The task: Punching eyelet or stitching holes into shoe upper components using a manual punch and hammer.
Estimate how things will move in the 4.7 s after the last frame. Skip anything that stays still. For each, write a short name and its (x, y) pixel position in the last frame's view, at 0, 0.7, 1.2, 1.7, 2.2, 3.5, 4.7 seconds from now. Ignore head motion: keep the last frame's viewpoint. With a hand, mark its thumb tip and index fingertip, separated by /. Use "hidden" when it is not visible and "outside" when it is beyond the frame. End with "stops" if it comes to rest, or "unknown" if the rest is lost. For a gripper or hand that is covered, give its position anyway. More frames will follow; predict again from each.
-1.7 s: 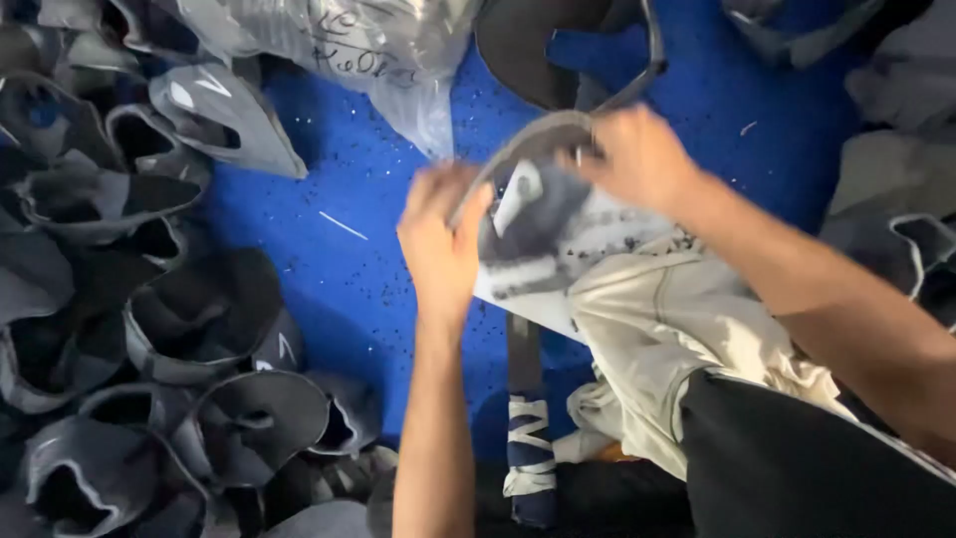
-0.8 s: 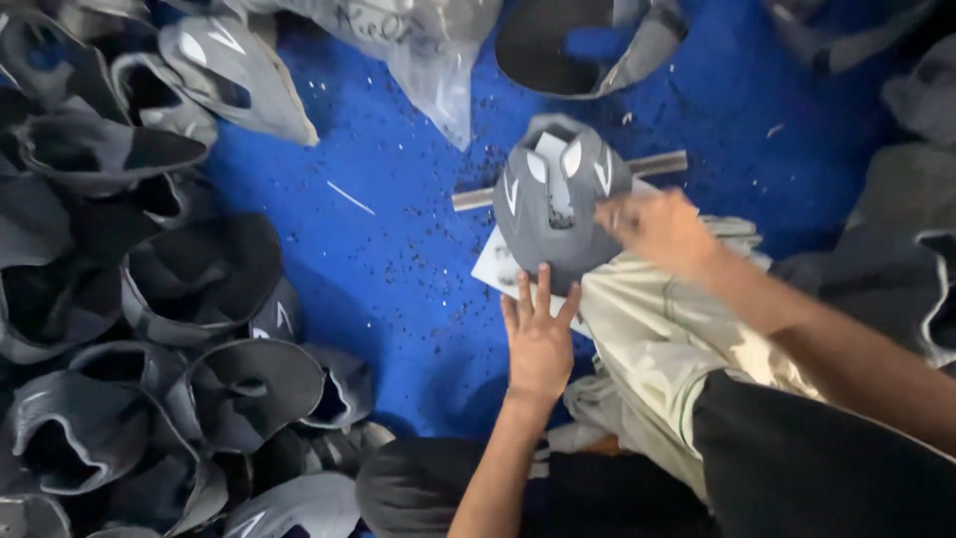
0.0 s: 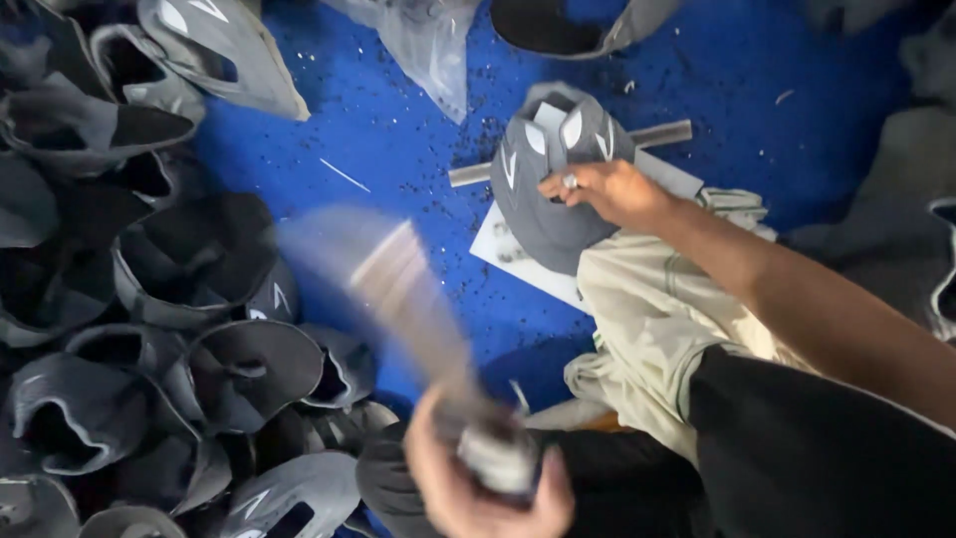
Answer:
flat metal striking bar with wrapped handle: (448, 366) (457, 328) (532, 265) (544, 248) (528, 293) (436, 497) (418, 361)
small metal hole punch: (569, 182) (577, 147) (583, 131) (569, 148) (565, 148) (532, 167) (539, 134)
left hand: (559, 427)/(467, 363) (546, 364)/(506, 358) (569, 317)/(538, 304) (575, 296)/(543, 283) (566, 275)/(537, 261) (531, 408)/(495, 418) (521, 352)/(472, 336)
right hand: (574, 176)/(563, 191) (568, 146)/(562, 154) (567, 143)/(555, 148) (582, 164)/(572, 166) (570, 149)/(548, 144) (527, 173)/(519, 176) (529, 130)/(525, 138)

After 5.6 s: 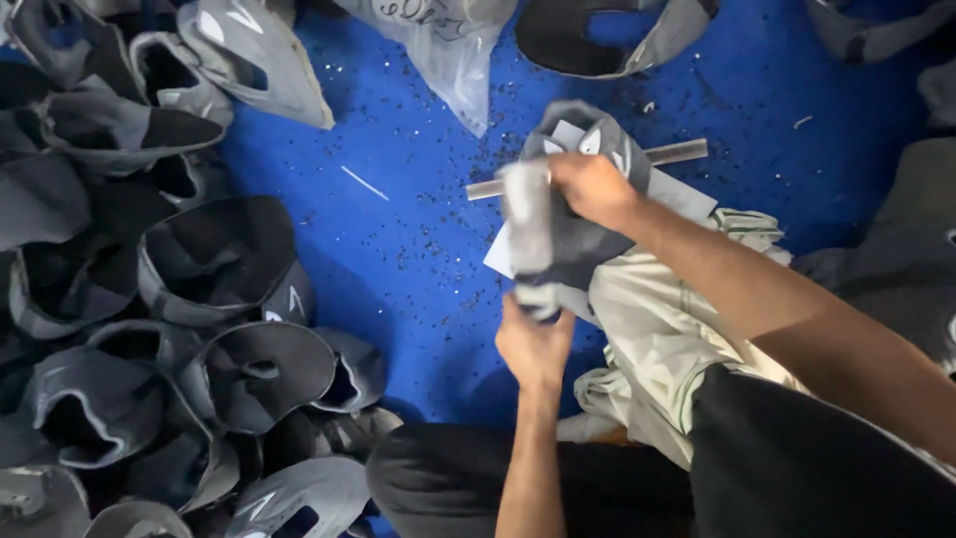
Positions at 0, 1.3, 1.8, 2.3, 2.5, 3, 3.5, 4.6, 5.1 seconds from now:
flat metal striking bar with wrapped handle: (532, 257) hidden (584, 325) (584, 325) (584, 325) (584, 325) (584, 325) (512, 320) (553, 280)
small metal hole punch: (550, 175) (621, 100) hidden hidden hidden hidden hidden (582, 169) (594, 166)
gray shoe upper with white marks: (580, 197) (482, 156) (455, 194) (427, 232) (415, 248) stops
gray shoe upper with white marks: (615, 33) (615, 33) (595, 60) (563, 210) (554, 60) (570, 136) (580, 183) stops
left hand: (563, 306)/(525, 291) (495, 146)/(482, 142) unknown
right hand: (565, 183)/(544, 165) (605, 106)/(605, 91) (582, 134)/(588, 133) (600, 203)/(598, 149) (600, 83)/(592, 23) (624, 151)/(589, 101) (651, 247)/(605, 200) (583, 191)/(580, 191) (591, 183)/(576, 181)

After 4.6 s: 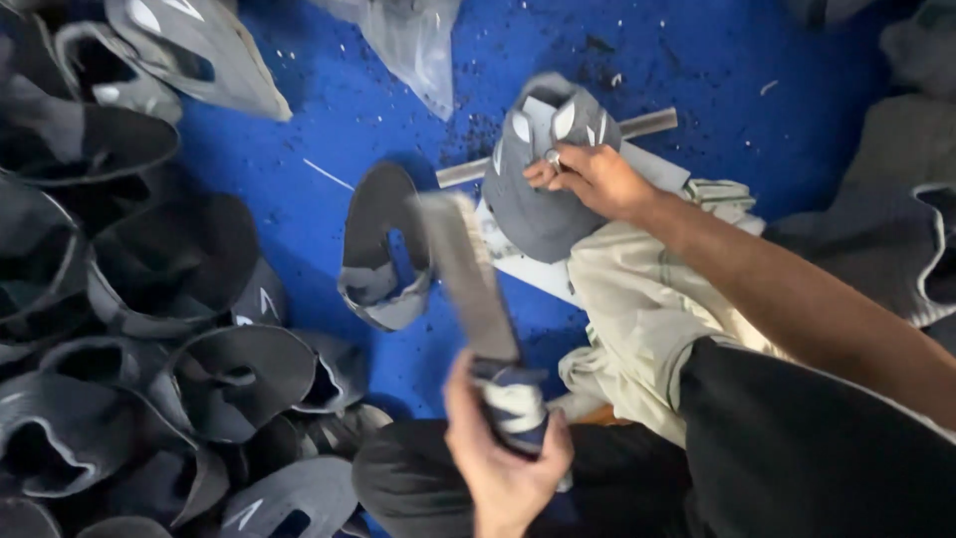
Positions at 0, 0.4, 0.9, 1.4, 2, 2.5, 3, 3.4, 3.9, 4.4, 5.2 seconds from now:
flat metal striking bar with wrapped handle: (487, 329) (529, 280) (466, 437) (426, 314) (457, 275) (497, 240) (517, 252) (380, 396) (454, 285) (483, 275) (435, 428)
small metal hole punch: (553, 161) (565, 157) (557, 143) (562, 128) (559, 113) (575, 77) (577, 92) (517, 161) (526, 129) (527, 133) (521, 124)
left hand: (559, 421)/(476, 363) (562, 320)/(535, 309) (547, 342)/(495, 333) (534, 327)/(492, 322) (545, 304)/(501, 291) (552, 293)/(518, 288) (553, 294)/(519, 281) (511, 371)/(464, 375) (523, 330)/(490, 326) (529, 313)/(498, 309) (512, 308)/(480, 315)
right hand: (555, 184)/(552, 184) (563, 174)/(548, 174) (560, 148)/(549, 158) (554, 124)/(542, 133) (556, 94)/(550, 105) (568, 71)/(559, 84) (570, 100)/(550, 98) (511, 169)/(507, 173) (516, 142)/(509, 151) (517, 142)/(507, 143) (515, 135)/(513, 134)

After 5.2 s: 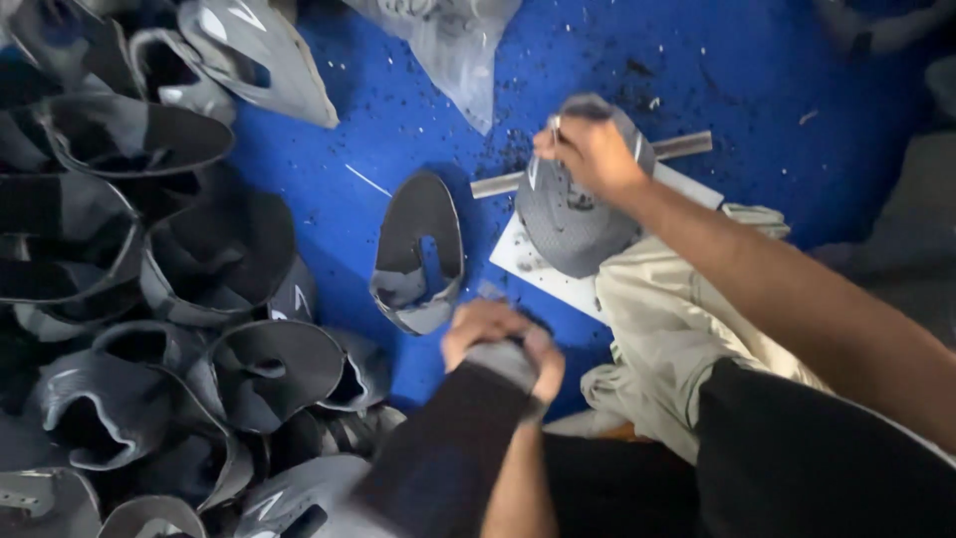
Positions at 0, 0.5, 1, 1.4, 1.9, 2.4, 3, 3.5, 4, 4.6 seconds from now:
flat metal striking bar with wrapped handle: (463, 426) (408, 458) (546, 401) (558, 378) stops
small metal hole punch: (556, 130) (553, 110) (670, 78) (635, 92) (601, 232) outside hidden hidden (733, 164) (688, 167)
gray shoe upper with white marks: (584, 188) (580, 188) (586, 182) (563, 134) (459, 275) hidden hidden hidden hidden hidden
gray shoe upper with white marks: (881, 21) (881, 21) (881, 21) (881, 21) (881, 21) outside (595, 93) (588, 167) (581, 158) (591, 188)
white square cutting board: (597, 232) (597, 232) (597, 232) (597, 232) (597, 232) (597, 232) (597, 232) (639, 219) (619, 225) (607, 228)
long thin metal strip: (592, 166) (592, 166) (592, 166) (592, 166) (592, 166) (592, 166) (597, 157) (602, 149) (621, 175) (611, 173)
left hand: (544, 311)/(511, 316) (513, 355)/(458, 366) (558, 401)/(523, 400) (554, 171)/(490, 154) (447, 327)/(419, 330) (443, 317)/(413, 291) (535, 111)/(522, 97) (534, 240)/(524, 183) (540, 224)/(493, 176) (554, 261)/(588, 227)
right hand: (550, 141)/(546, 140) (547, 113)/(541, 117) (647, 84)/(643, 79) (605, 121)/(602, 102) (590, 239)/(578, 242) (860, 11)/(866, 8) (598, 122)/(609, 86) (687, 166)/(672, 120) (722, 171)/(720, 147) (670, 227)/(631, 190)

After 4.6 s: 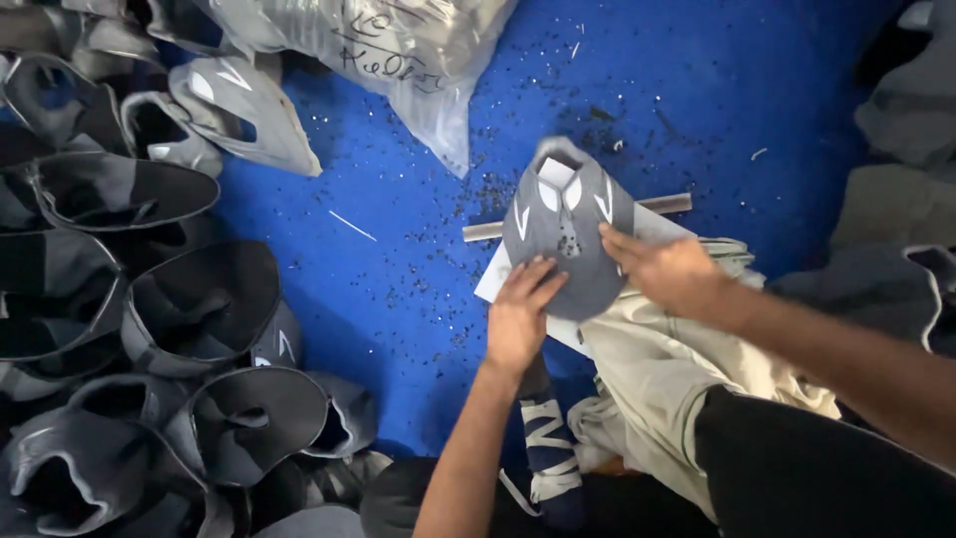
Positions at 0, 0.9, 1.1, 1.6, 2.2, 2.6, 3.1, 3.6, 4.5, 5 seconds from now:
flat metal striking bar with wrapped handle: (544, 426) (545, 400) (549, 429) (520, 489) (487, 371) (561, 312) (516, 464) (472, 487) (549, 267) (403, 459)
small metal hole punch: (656, 206) (587, 212) (582, 210) (581, 244) (580, 201) (578, 216) (580, 197) (577, 175) (576, 172) (547, 210)
left hand: (536, 299)/(566, 266) (589, 439)/(522, 388) (582, 467)/(528, 423) (591, 419)/(529, 406) (572, 405)/(526, 409) (593, 356)/(559, 340) (584, 366)/(552, 359) (573, 371)/(524, 370) (572, 321)/(540, 309) (543, 432)/(495, 434)
right hand: (644, 263)/(605, 229) (581, 214)/(576, 214) (577, 217)/(573, 219) (582, 246)/(562, 241) (573, 203)/(570, 212) (590, 218)/(574, 219) (578, 205)/(564, 205) (573, 177)/(565, 184) (587, 179)/(573, 166) (541, 216)/(534, 220)

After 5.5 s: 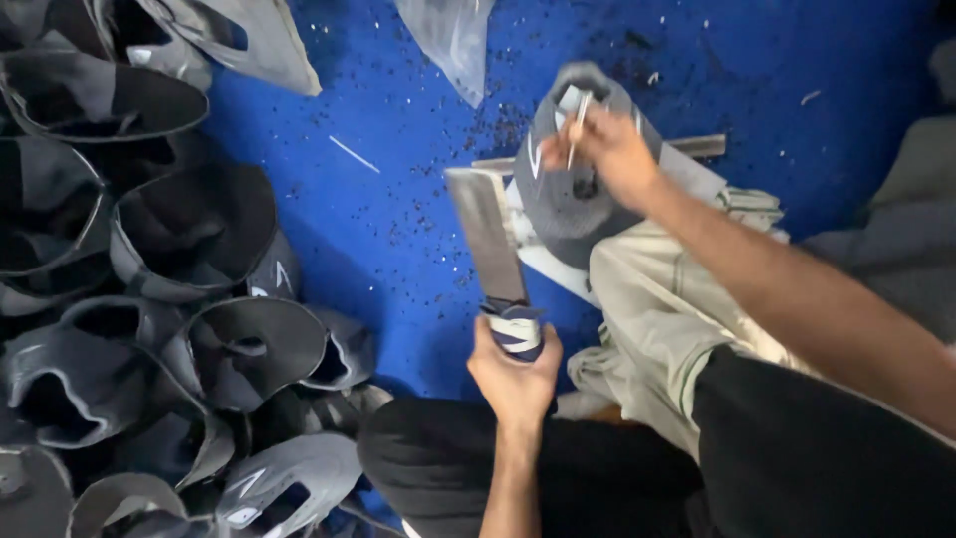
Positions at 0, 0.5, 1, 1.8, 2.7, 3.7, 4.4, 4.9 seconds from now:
flat metal striking bar with wrapped handle: (500, 276) (544, 245) (494, 366) (486, 244) (564, 344) stops
small metal hole punch: (577, 130) (572, 173) (569, 151) (578, 78) (862, 74) hidden hidden hidden
gray shoe upper with white marks: hidden hidden hidden hidden outside (612, 300) (613, 199) (578, 99)
left hand: (551, 326)/(519, 319) (561, 301)/(532, 294) (555, 305)/(519, 296) (555, 302)/(520, 294) (483, 232)/(463, 219) (506, 266)/(523, 239) (569, 224)/(551, 187) (532, 152)/(549, 131)
right hand: (565, 144)/(558, 151) (566, 180)/(550, 175) (568, 155)/(558, 157) (567, 91)/(561, 101) (830, 87)/(832, 69) (615, 305)/(570, 274) (677, 178)/(649, 133) (661, 109)/(617, 65)

